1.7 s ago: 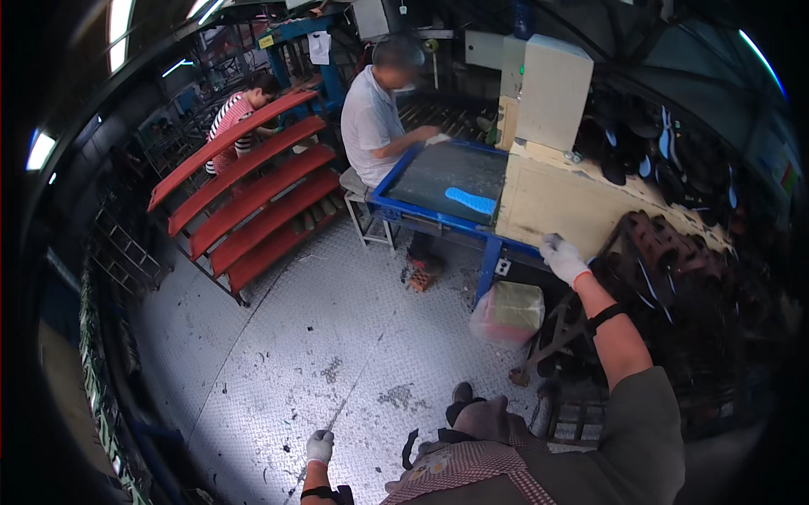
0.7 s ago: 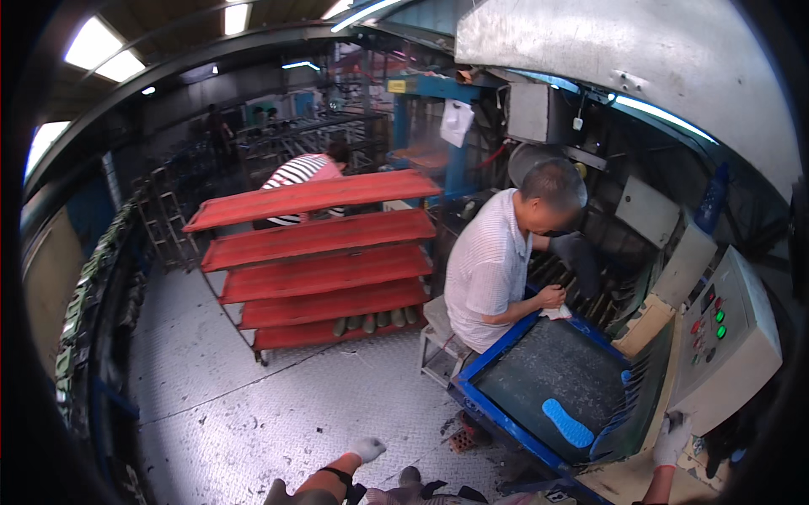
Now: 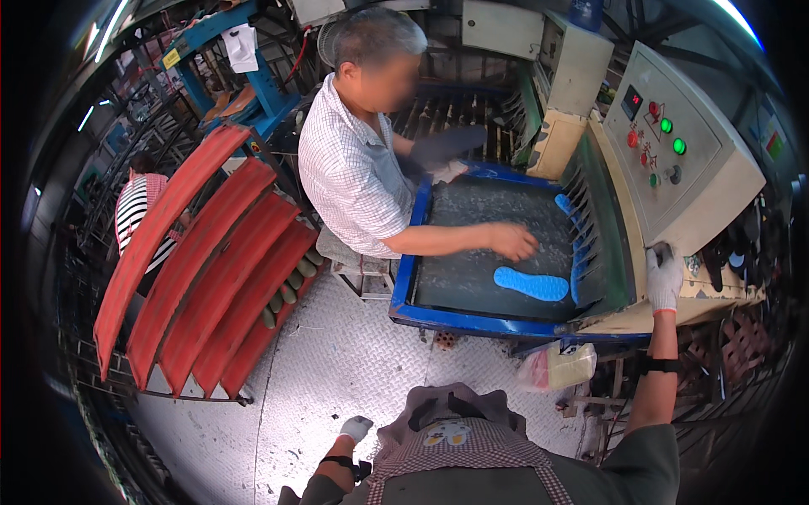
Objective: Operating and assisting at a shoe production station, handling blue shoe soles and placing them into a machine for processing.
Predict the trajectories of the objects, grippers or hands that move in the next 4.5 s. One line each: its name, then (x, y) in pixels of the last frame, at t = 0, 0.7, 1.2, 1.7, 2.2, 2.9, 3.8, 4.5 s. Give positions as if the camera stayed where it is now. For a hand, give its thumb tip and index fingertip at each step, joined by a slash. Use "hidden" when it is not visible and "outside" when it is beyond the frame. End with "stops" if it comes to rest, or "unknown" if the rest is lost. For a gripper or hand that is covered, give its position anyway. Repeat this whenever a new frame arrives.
left hand: (372, 421)/(371, 422) (381, 411)/(380, 412) stops

